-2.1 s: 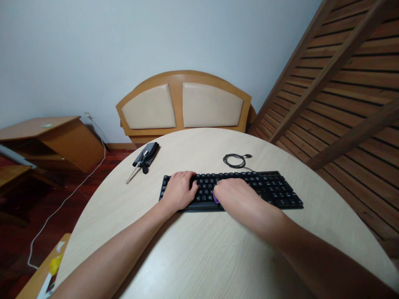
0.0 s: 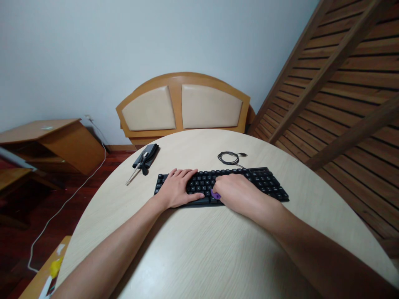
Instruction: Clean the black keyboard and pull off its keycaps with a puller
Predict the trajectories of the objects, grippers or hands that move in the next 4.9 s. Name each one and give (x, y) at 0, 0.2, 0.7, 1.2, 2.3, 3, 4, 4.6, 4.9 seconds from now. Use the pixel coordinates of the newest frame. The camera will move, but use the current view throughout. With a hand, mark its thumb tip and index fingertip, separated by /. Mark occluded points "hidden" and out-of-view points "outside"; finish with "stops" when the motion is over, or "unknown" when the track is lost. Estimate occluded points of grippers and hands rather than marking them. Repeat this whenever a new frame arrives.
purple cleaning cloth: (216, 194) (217, 200) (203, 189) (211, 202) (218, 179) (221, 190) (228, 194) (220, 171) (223, 170)
left hand: (204, 196)/(198, 170) (203, 193)/(198, 170) (192, 182)/(195, 171) (192, 182)/(195, 171) unknown
right hand: (219, 189)/(219, 194) (221, 193)/(222, 202) (208, 187)/(205, 190) (216, 200)/(214, 207) (222, 178)/(218, 180) (224, 184)/(226, 191) (231, 189)/(230, 195) (224, 170)/(218, 172) (226, 168)/(224, 171)

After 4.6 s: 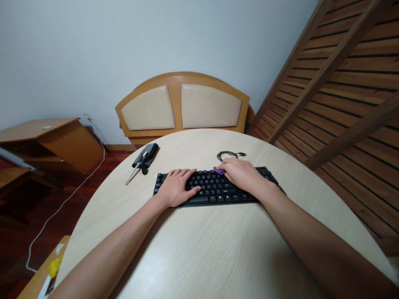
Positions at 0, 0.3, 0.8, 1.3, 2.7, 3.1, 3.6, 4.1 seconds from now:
black wired keyboard: (219, 187) (219, 187) (219, 186) (211, 185) (206, 185) (205, 186) (206, 193) (205, 192)
purple cleaning cloth: (219, 171) (223, 170) (224, 173) (217, 178) (215, 199) (228, 191) (238, 171) (234, 178)
left hand: (200, 187)/(197, 171) (200, 187)/(197, 170) (200, 188)/(197, 171) (192, 185)/(190, 169) (192, 185)/(190, 171) (192, 186)/(190, 171) (192, 194)/(192, 178) (206, 206)/(201, 177)
right hand: (223, 170)/(217, 171) (226, 168)/(224, 171) (229, 172)/(225, 176) (220, 179)/(217, 182) (214, 201)/(207, 200) (229, 189)/(222, 188) (241, 174)/(231, 166) (237, 180)/(225, 173)

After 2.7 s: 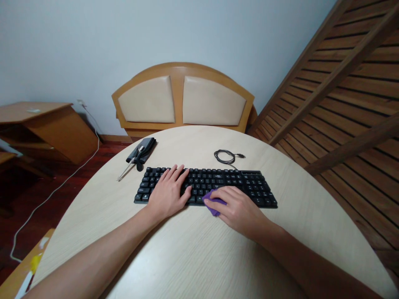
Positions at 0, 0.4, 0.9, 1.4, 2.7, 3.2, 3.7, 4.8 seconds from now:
purple cleaning cloth: (214, 203) (229, 197) (240, 175) (235, 182) (239, 185) (237, 189) (240, 205) (236, 209)
left hand: (190, 187)/(189, 170) (190, 187)/(189, 171) (190, 196)/(191, 179) (204, 211)/(200, 178) (203, 206)/(195, 174) stops
right hand: (213, 206)/(205, 204) (230, 195)/(222, 192) (243, 178)/(233, 169) (238, 185)/(226, 176) (246, 187)/(232, 183) (243, 189)/(230, 186) (240, 207)/(233, 205) (234, 210)/(228, 209)

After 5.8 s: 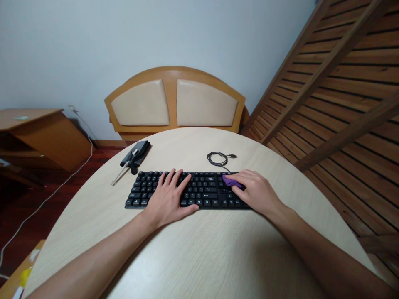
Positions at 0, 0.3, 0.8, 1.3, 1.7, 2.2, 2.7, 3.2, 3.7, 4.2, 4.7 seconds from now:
black wired keyboard: (195, 191) (196, 194) (197, 193) (197, 192) (197, 192) (193, 189) (191, 185) stops
purple cleaning cloth: (231, 182) (228, 179) (225, 187) (218, 193) (216, 201) (240, 175) (237, 184) (247, 190) (242, 176) (251, 190) (247, 174)
left hand: (198, 207)/(191, 176) (200, 213)/(193, 179) (201, 212)/(193, 178) (200, 210)/(192, 176) (200, 209)/(192, 177) (196, 204)/(189, 174) (194, 200)/(186, 171) stops
right hand: (233, 183)/(224, 178) (233, 180)/(223, 174) (231, 189)/(219, 184) (224, 193)/(212, 189) (219, 202)/(209, 200) (246, 177)/(233, 172) (242, 185)/(231, 181) (248, 187)/(237, 187) (248, 178)/(237, 175) (255, 194)/(247, 196) (254, 175)/(243, 173)

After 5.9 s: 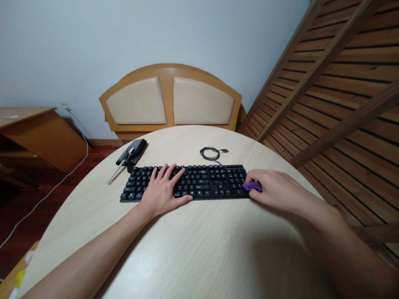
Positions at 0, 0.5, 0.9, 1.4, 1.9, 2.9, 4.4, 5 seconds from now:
black wired keyboard: (188, 183) (189, 183) (188, 183) (188, 182) (188, 183) (193, 191) stops
purple cleaning cloth: (252, 187) (239, 172) (243, 181) (245, 195) (230, 174) (233, 174) (226, 178) (231, 191)
left hand: (191, 196)/(184, 169) (192, 196)/(184, 169) (191, 196)/(184, 169) (191, 197)/(184, 169) (191, 196)/(184, 169) (196, 208)/(190, 176) stops
right hand: (256, 188)/(250, 188) (246, 174)/(236, 172) (247, 184)/(239, 183) (252, 197)/(246, 200) (237, 176)/(226, 172) (237, 176)/(228, 173) (232, 181)/(221, 177) (232, 190)/(224, 188)

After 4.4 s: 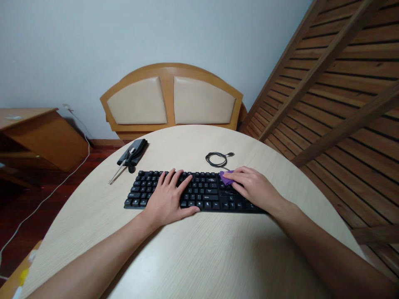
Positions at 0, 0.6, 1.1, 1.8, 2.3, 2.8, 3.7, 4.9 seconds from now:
black wired keyboard: (195, 192) (195, 192) (197, 193) (197, 194) (197, 193) (198, 196) (204, 199) (217, 189)
purple cleaning cloth: (227, 178) (232, 191) (227, 176) (228, 192) (235, 209) (227, 180) (219, 189) (239, 198)
left hand: (199, 209)/(192, 176) (198, 209)/(192, 176) (200, 211)/(194, 177) (201, 213)/(194, 178) (201, 213)/(194, 177) (203, 215)/(196, 179) (210, 220)/(200, 182) (200, 205)/(191, 177)
right hand: (233, 180)/(222, 177) (233, 189)/(225, 187) (232, 178)/(224, 173) (231, 193)/(222, 191) (236, 211)/(233, 215) (231, 183)/(222, 180) (224, 192)/(214, 188) (238, 200)/(233, 202)

